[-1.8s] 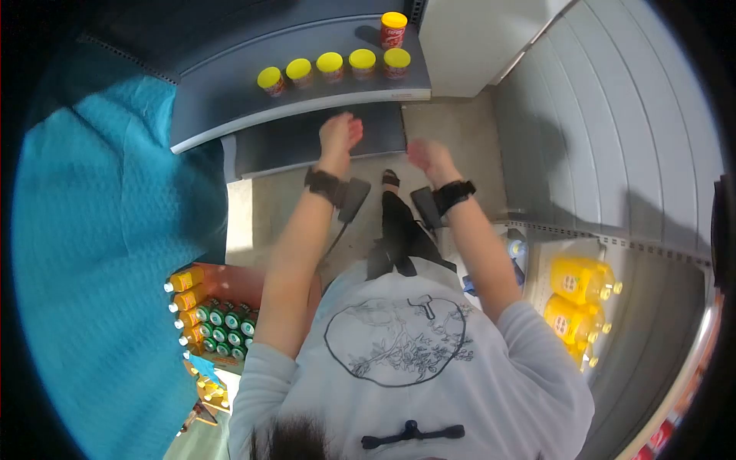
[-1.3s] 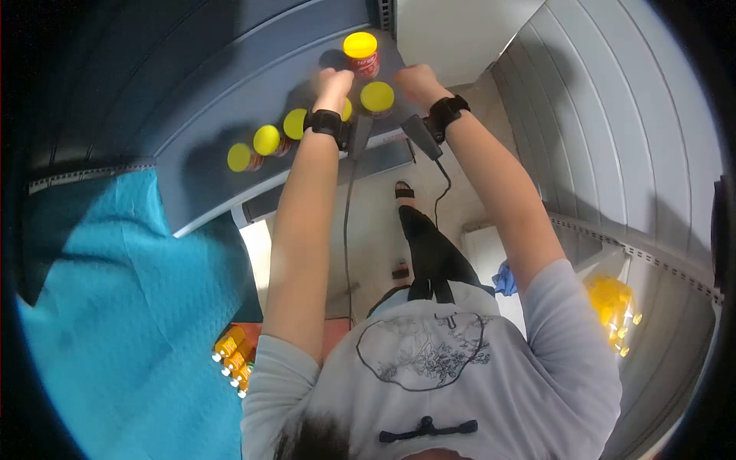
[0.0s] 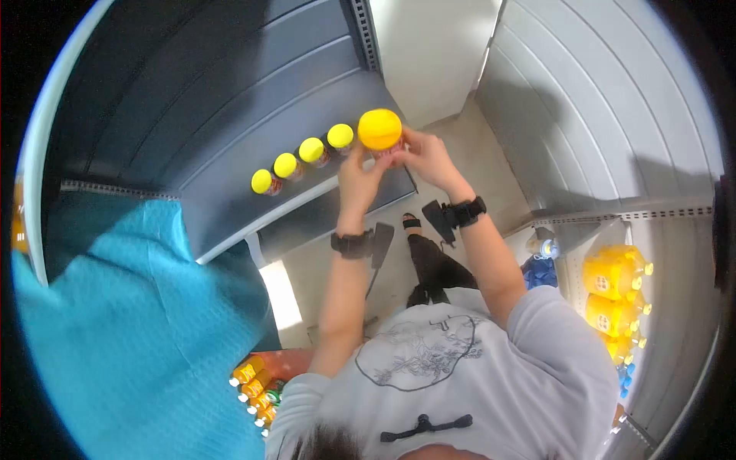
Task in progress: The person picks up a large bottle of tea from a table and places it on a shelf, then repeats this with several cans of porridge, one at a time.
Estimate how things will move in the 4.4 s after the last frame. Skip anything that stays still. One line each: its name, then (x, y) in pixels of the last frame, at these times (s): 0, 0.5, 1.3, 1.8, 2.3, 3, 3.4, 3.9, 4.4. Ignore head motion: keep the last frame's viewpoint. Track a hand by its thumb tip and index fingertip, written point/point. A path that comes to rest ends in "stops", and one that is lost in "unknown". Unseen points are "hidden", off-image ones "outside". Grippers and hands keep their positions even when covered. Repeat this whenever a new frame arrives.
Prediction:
tall red porridge can with yellow lid: (381, 136) (401, 295) (498, 349) (607, 417) hidden hidden hidden hidden hidden
left hand: (387, 157)/(374, 141) (400, 322)/(387, 290) (488, 379)/(493, 346) (596, 437)/(612, 421) unknown
right hand: (393, 153)/(391, 135) (415, 324)/(415, 301) (499, 379)/(508, 357) (594, 445)/(604, 431) unknown

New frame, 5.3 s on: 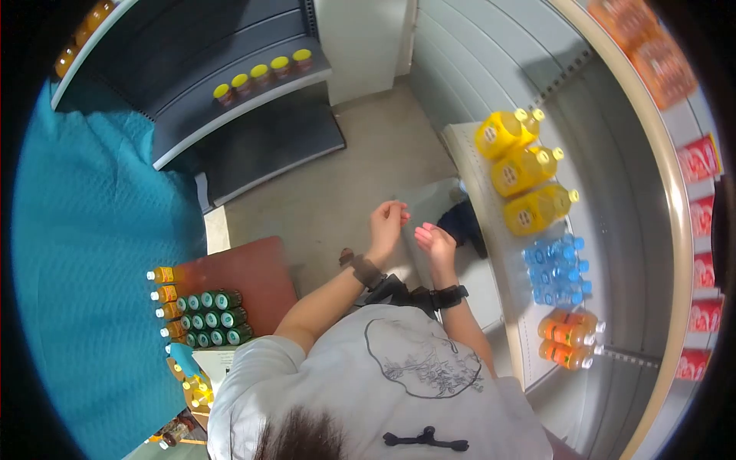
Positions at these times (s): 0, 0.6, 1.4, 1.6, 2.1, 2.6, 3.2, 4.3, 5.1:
short purple-labeled can with yellow lid: (224, 95) (224, 95) (224, 95) (224, 95) (221, 96) (213, 97) (282, 106) (708, 189) (700, 181)
left hand: (396, 202)/(404, 207) (275, 169)/(285, 167) (210, 111)/(209, 112) (217, 105)/(214, 106) (223, 102)/(220, 100) (213, 109)/(206, 104) (282, 128)/(275, 114) (704, 183)/(697, 167) (698, 180)/(687, 168)
right hand: (433, 227)/(425, 224) (312, 162)/(307, 167) (228, 103)/(233, 103) (230, 100)/(233, 96) (224, 99)/(229, 97) (222, 104)/(225, 90) (293, 123)/(303, 106) (710, 202)/(707, 212) (700, 189)/(698, 203)

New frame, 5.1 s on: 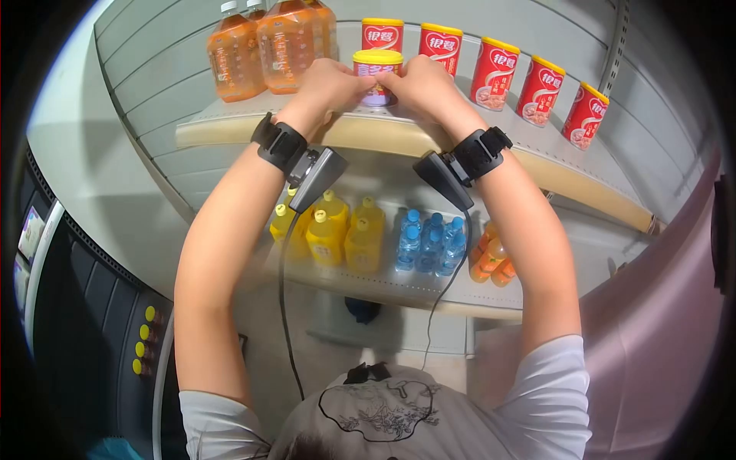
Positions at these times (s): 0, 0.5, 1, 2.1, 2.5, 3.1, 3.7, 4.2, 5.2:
short purple-labeled can with yellow lid: (141, 367) (141, 367) (141, 367) (141, 367) (141, 367) (138, 368) (143, 383) (165, 374) (409, 74)
left hand: (375, 80)/(362, 89) (376, 75)/(360, 85) (250, 135)/(248, 111) (175, 411)/(175, 409) (146, 380)/(142, 382) (142, 371)/(138, 372) (151, 392)/(143, 390) (172, 385)/(162, 379) (400, 73)/(390, 71)
right hand: (380, 83)/(402, 85) (378, 81)/(400, 85) (333, 127)/(355, 104) (171, 375)/(174, 371) (148, 368)/(148, 362) (142, 369)/(138, 363) (151, 386)/(141, 369) (175, 380)/(168, 361) (420, 80)/(439, 84)

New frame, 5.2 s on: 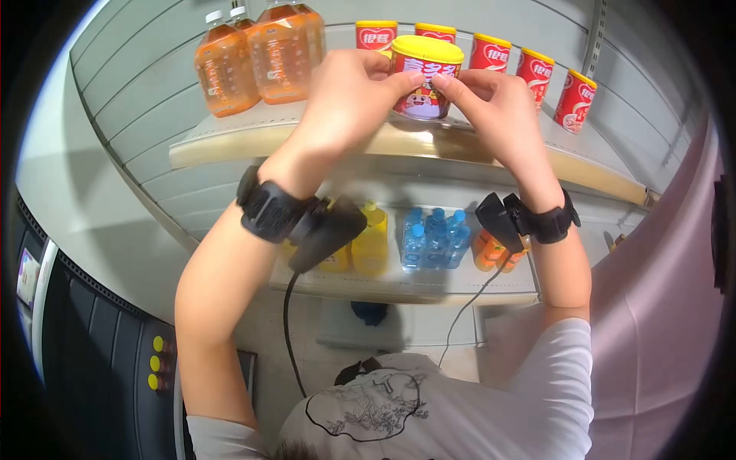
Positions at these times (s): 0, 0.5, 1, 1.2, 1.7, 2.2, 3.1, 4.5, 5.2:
short purple-labeled can with yellow lid: (424, 78) (442, 83) (440, 84) (440, 85) (440, 83) (435, 76) stops
short purple-labeled can with yellow lid: (158, 382) (158, 382) (158, 382) (158, 382) (158, 382) (158, 382) (158, 382) (158, 382) (167, 406)
left hand: (417, 78)/(402, 74) (439, 86)/(425, 92) (437, 87)/(421, 93) (437, 86)/(420, 93) (437, 82)/(420, 93) (365, 74)/(369, 79) (227, 455)/(227, 448) (162, 383)/(161, 386) (171, 412)/(164, 412)
right hand: (439, 85)/(451, 86) (455, 83)/(465, 98) (453, 84)/(461, 99) (450, 85)/(460, 97) (448, 85)/(460, 98) (447, 87)/(445, 70) (220, 416)/(223, 416) (158, 383)/(153, 376) (171, 408)/(162, 395)

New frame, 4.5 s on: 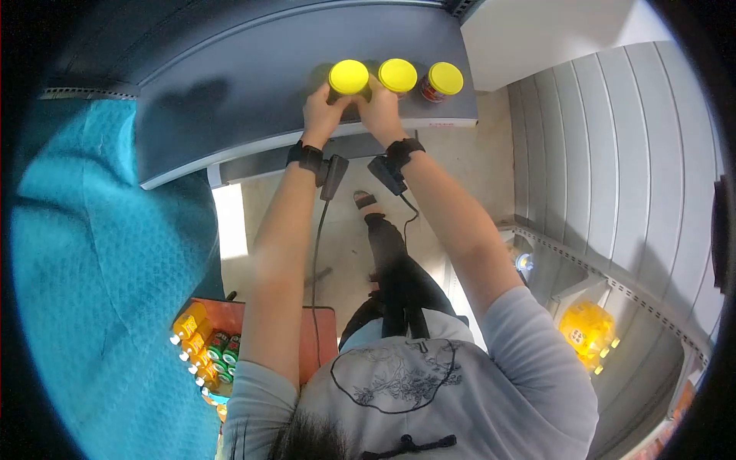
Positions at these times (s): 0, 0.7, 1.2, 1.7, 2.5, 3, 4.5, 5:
short purple-labeled can with yellow lid: (348, 83) (369, 288) (423, 429) (513, 449) outside outside outside outside
left hand: (352, 97)/(340, 89) (368, 310)/(346, 276) (416, 433)/(402, 422) (499, 454)/(507, 447) outside outside outside (522, 385)/(520, 380)
right hand: (351, 95)/(361, 76) (379, 307)/(398, 269) (428, 436)/(450, 419) (506, 455)/(528, 444) outside outside outside (535, 397)/(532, 388)

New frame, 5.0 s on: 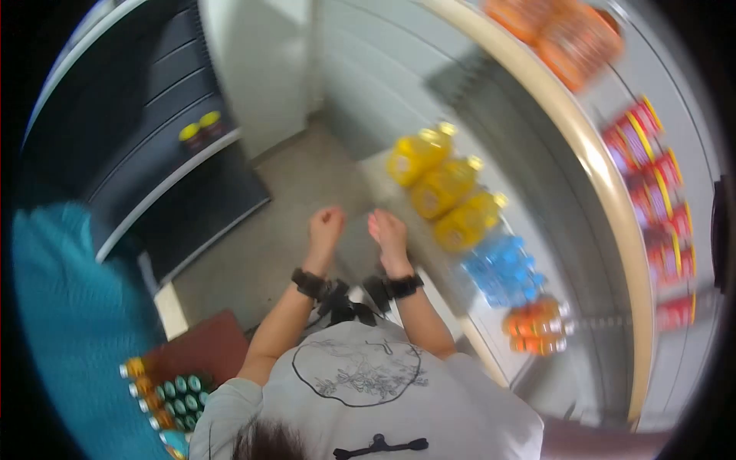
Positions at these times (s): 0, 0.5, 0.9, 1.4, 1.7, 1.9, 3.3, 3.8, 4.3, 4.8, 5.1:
short purple-labeled can with yellow lid: (192, 137) (192, 137) (192, 137) (188, 135) (190, 137) (187, 134) (307, 192) (469, 263) (642, 355) (682, 320) (671, 305)
left hand: (337, 210)/(341, 213) (211, 237)/(216, 237) (190, 199)/(193, 199) (186, 142)/(180, 142) (190, 142)/(186, 138) (187, 139)/(183, 134) (287, 202)/(288, 187) (442, 264)/(451, 246) (633, 373)/(647, 344) (685, 329)/(682, 311) (675, 307)/(669, 292)
right hand: (377, 215)/(372, 215) (236, 222)/(235, 229) (214, 175)/(220, 180) (191, 139)/(199, 135) (190, 140)/(195, 134) (189, 138)/(191, 132) (306, 213)/(321, 198) (475, 291)/(485, 280) (631, 382)/(638, 371) (681, 337)/(677, 331) (675, 319)/(668, 317)

